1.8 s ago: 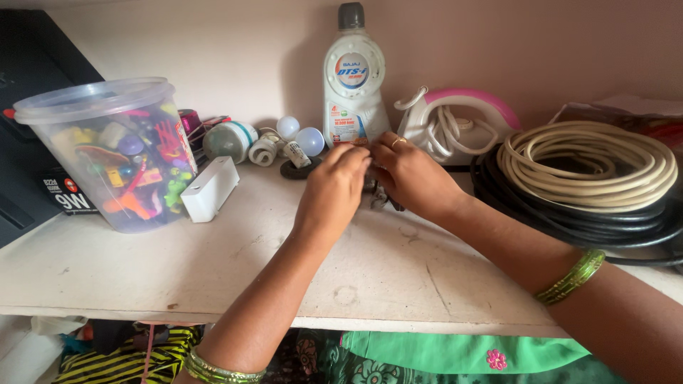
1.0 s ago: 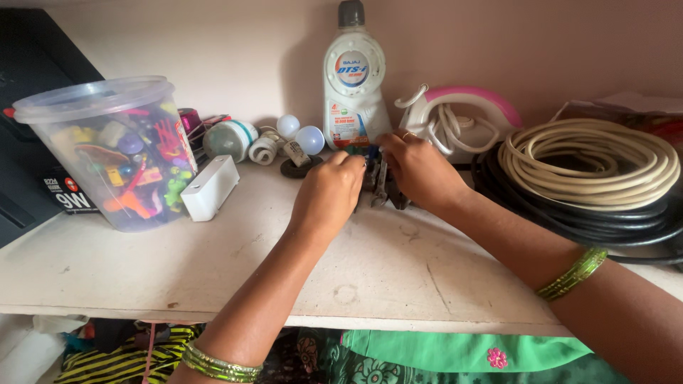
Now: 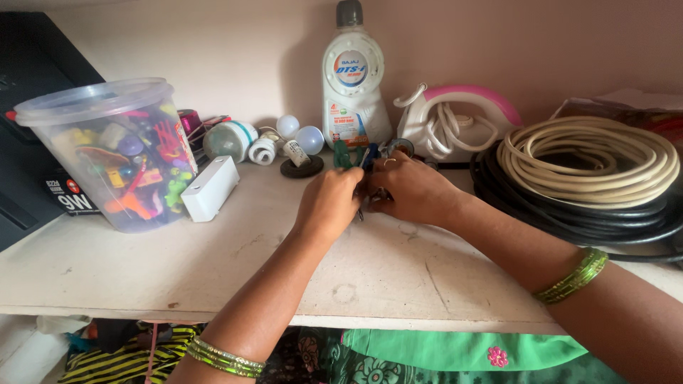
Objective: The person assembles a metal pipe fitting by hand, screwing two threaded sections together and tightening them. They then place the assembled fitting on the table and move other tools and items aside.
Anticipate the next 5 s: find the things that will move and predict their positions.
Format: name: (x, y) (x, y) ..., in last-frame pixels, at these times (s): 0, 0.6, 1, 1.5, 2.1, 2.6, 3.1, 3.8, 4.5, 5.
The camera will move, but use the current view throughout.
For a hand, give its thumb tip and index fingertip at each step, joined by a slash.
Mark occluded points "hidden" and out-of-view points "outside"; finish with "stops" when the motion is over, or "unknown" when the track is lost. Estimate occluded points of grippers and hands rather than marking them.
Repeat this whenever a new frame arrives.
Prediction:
silver spanner: hidden (364, 164) (363, 165) (360, 168) (357, 176) (360, 175) (361, 173) (361, 178) stops
left hand: (355, 195)/(354, 186) (365, 206)/(361, 191) (370, 213)/(360, 190) (354, 206)/(357, 192) (365, 205)/(352, 188) (362, 196)/(352, 188) (355, 194)/(353, 188) (357, 203)/(362, 183) (369, 197)/(354, 179) (362, 202)/(352, 182)
right hand: (371, 211)/(364, 196) (386, 200)/(375, 188) (396, 184)/(391, 172) (394, 186)/(391, 171) (390, 186)/(384, 173) (388, 186)/(386, 178) (388, 189)/(384, 174) (427, 148)/(414, 141) (420, 168)/(432, 162) (419, 195)/(431, 192)

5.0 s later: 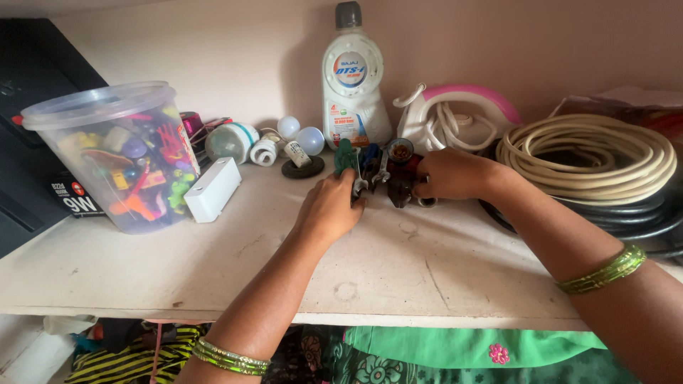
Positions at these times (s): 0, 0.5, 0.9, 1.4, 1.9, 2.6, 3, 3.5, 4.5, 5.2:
white rectangular plastic adapter: (212, 190) (212, 190) (212, 190) (212, 190) (222, 175) (242, 157) (311, 165) (323, 164) stops
green-handled pliers: (347, 162) (346, 162) (345, 161) (343, 178) stops
left hand: (361, 202)/(352, 182) (361, 201)/(352, 179) (360, 200)/(352, 182) (325, 166)/(312, 154) (219, 193)/(197, 176) (240, 175)/(227, 173) (309, 173)/(296, 175) (332, 174)/(311, 160) (329, 182)/(321, 160) (332, 185)/(324, 156)
right hand: (419, 194)/(431, 190) (414, 181)/(416, 172) (397, 198)/(401, 181) (386, 177)/(385, 167) (392, 175)/(391, 168) (393, 176)/(392, 169) (392, 178)/(392, 171) (391, 179)/(391, 172) (391, 184)/(391, 176) (391, 187)/(388, 177)

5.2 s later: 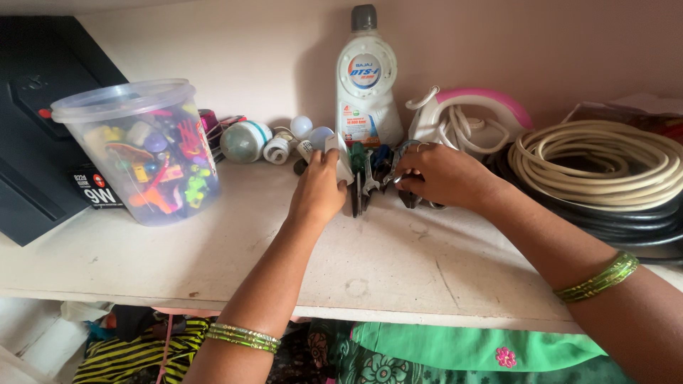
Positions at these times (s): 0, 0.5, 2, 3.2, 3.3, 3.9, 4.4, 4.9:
clear plastic tub of colorful items: (143, 151) (143, 151) (139, 153) (144, 152) (142, 153) (160, 159) (174, 158) (155, 151)
left hand: (344, 184)/(337, 155) (333, 185)/(335, 156) (210, 130)/(196, 88) (143, 131)/(137, 118) (138, 129)/(131, 118) (168, 126)/(164, 108) (212, 122)/(202, 105) (148, 166)/(85, 144)
right hand: (402, 187)/(399, 177) (399, 188)/(390, 162) (390, 200)/(386, 180) (395, 198)/(387, 179) (393, 198)/(390, 180) (390, 209)/(380, 187) (386, 204)/(379, 183) (390, 214)/(379, 192)

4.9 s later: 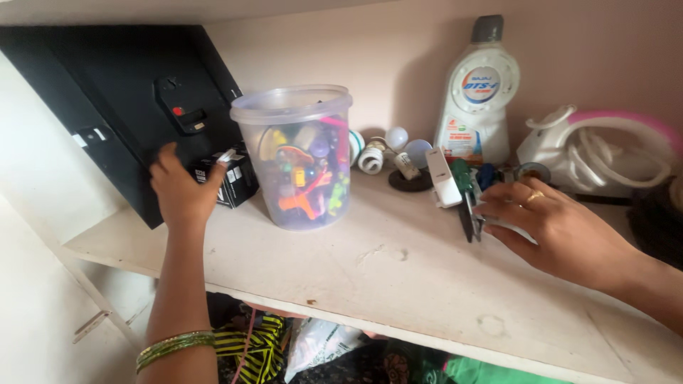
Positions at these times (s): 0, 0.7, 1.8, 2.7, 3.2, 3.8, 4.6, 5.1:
clear plastic tub of colorful items: (298, 158) (298, 158) (298, 158) (298, 158) (298, 158) (298, 158) (298, 158) (268, 163)
black 9W light bulb box: (228, 178) (209, 170) (187, 163) (173, 132) (130, 90) (173, 72) (243, 75) (232, 75)
left hand: (224, 166)/(170, 142) (224, 169)/(209, 155) (195, 116)/(183, 113) (208, 152)/(138, 143) (185, 128)/(85, 103) (210, 88)/(112, 75) (287, 103)/(179, 75) (314, 135)/(304, 88)
right hand: (491, 235)/(477, 209) (481, 242)/(465, 219) (463, 241)/(452, 220) (458, 244)/(447, 220) (420, 231)/(408, 209) (351, 270)/(346, 235) stops

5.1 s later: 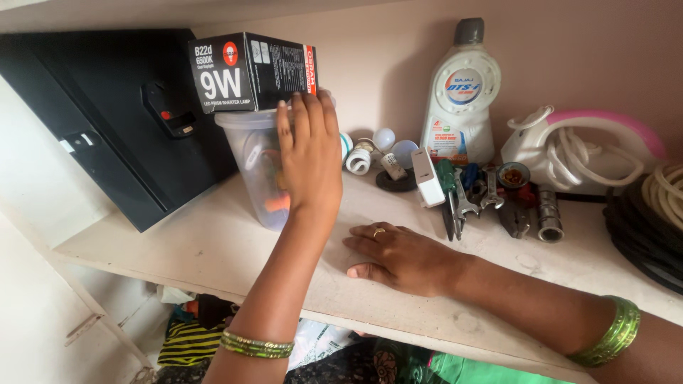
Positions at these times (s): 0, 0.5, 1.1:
clear plastic tub of colorful items: (277, 162) (260, 158) (224, 155)
left hand: (322, 136)/(314, 90) (287, 119)/(287, 105) (237, 119)/(237, 105)

